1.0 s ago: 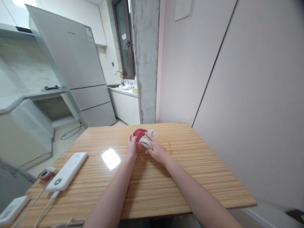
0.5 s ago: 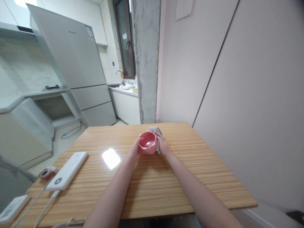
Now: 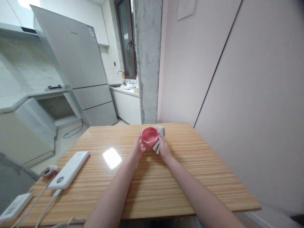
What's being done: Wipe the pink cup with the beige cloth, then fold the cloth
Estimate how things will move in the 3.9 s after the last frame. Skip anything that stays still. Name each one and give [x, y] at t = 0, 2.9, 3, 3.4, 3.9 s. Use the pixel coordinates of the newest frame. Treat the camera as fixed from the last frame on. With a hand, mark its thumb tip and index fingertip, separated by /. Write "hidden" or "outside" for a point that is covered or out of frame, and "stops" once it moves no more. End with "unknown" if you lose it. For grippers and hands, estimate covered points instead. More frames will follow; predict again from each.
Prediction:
left hand: [143, 133]/[148, 133] [150, 136]/[148, 134] [150, 136]/[147, 134] [145, 134]/[143, 134] [142, 134]/[143, 132]

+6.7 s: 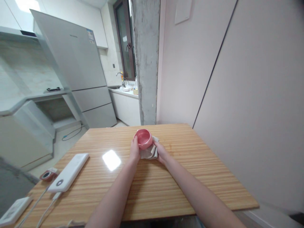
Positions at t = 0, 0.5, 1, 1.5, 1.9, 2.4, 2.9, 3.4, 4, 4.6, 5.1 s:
pink cup: [144, 139] [144, 138] [184, 129] [186, 131] stops
beige cloth: [151, 150] [146, 155] [144, 146] [144, 145] [142, 145] [142, 145] [148, 145] [150, 147] [150, 144] [149, 145] [145, 146]
right hand: [150, 140]/[147, 141] [146, 149]/[149, 137] [178, 134]/[182, 132] [181, 135]/[185, 134] [157, 142]/[160, 144] [152, 152]/[154, 149] [155, 140]/[156, 139] [167, 137]/[169, 132] [168, 143]/[167, 138] [164, 142]/[165, 138] [156, 148]/[156, 143]

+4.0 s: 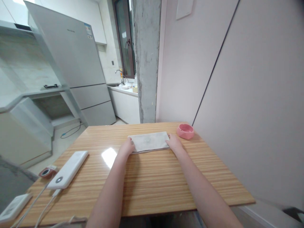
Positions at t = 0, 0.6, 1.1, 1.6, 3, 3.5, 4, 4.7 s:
beige cloth: [150, 142] [149, 143] [145, 143] [148, 142] [199, 155] stops
left hand: [132, 146]/[132, 141] [131, 143]/[128, 139] [132, 135]/[131, 126] [158, 146]/[159, 137] [150, 141]/[149, 147] [151, 142]/[150, 147] unknown
right hand: [167, 141]/[167, 136] [164, 140]/[165, 136] [155, 145]/[155, 141] unknown

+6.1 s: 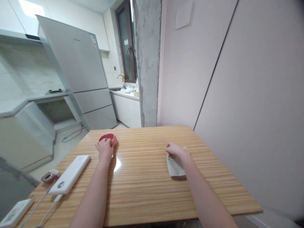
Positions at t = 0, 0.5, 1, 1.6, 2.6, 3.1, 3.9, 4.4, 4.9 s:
pink cup: [108, 140] [107, 142] [107, 142] [107, 142] [107, 142] [129, 137] [154, 143] stops
beige cloth: [177, 163] [150, 164] [97, 170] [96, 171] [96, 171] [96, 171] [96, 171] [98, 171] [144, 172]
left hand: [113, 143]/[112, 143] [140, 157]/[138, 140] [108, 165]/[112, 158] [157, 144]/[159, 142] [128, 135]/[123, 129] [131, 143]/[130, 141] [156, 150]/[155, 147] [113, 161]/[109, 162] [136, 164]/[133, 165]
right hand: [166, 151]/[164, 151] [148, 146]/[148, 143] [153, 143]/[153, 141] [154, 140]/[152, 139] [156, 138]/[155, 139] [157, 138]/[156, 139] [158, 140]/[158, 135] [163, 136]/[163, 132] [157, 139]/[157, 134]

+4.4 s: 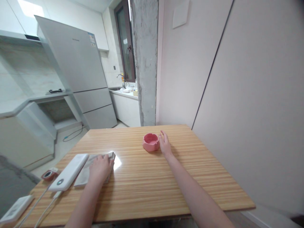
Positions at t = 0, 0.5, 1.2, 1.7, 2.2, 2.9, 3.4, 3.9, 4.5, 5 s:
pink cup: [151, 142] [151, 142] [151, 142] [149, 142] [145, 136] [142, 136] [144, 136] stops
beige cloth: [95, 168] [141, 170] [168, 128] [154, 141] [151, 139] [149, 140] [150, 142] stops
left hand: [111, 160]/[108, 160] [133, 163]/[130, 164] [147, 139]/[145, 138] [146, 139]/[146, 136] [142, 136]/[140, 135] [141, 136]/[138, 132] [144, 137]/[139, 133] [147, 138]/[139, 132] [146, 136]/[136, 132] [148, 138]/[139, 130]
right hand: [160, 135]/[160, 131] [154, 137]/[154, 133] [162, 135]/[161, 132] [149, 150]/[149, 145] [150, 147]/[145, 141] [149, 149]/[143, 144] [148, 150]/[144, 142] [149, 148]/[146, 145] [147, 147]/[143, 141] [148, 146]/[145, 142]

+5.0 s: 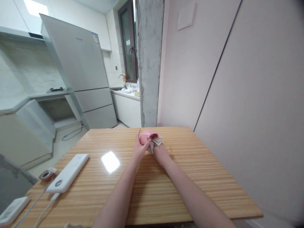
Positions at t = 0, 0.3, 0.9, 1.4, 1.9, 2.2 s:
left hand: [151, 140]/[141, 130] [149, 137]/[143, 135] [150, 138]/[145, 137] [150, 140]/[145, 135] [150, 140]/[145, 137] [151, 140]/[141, 133]

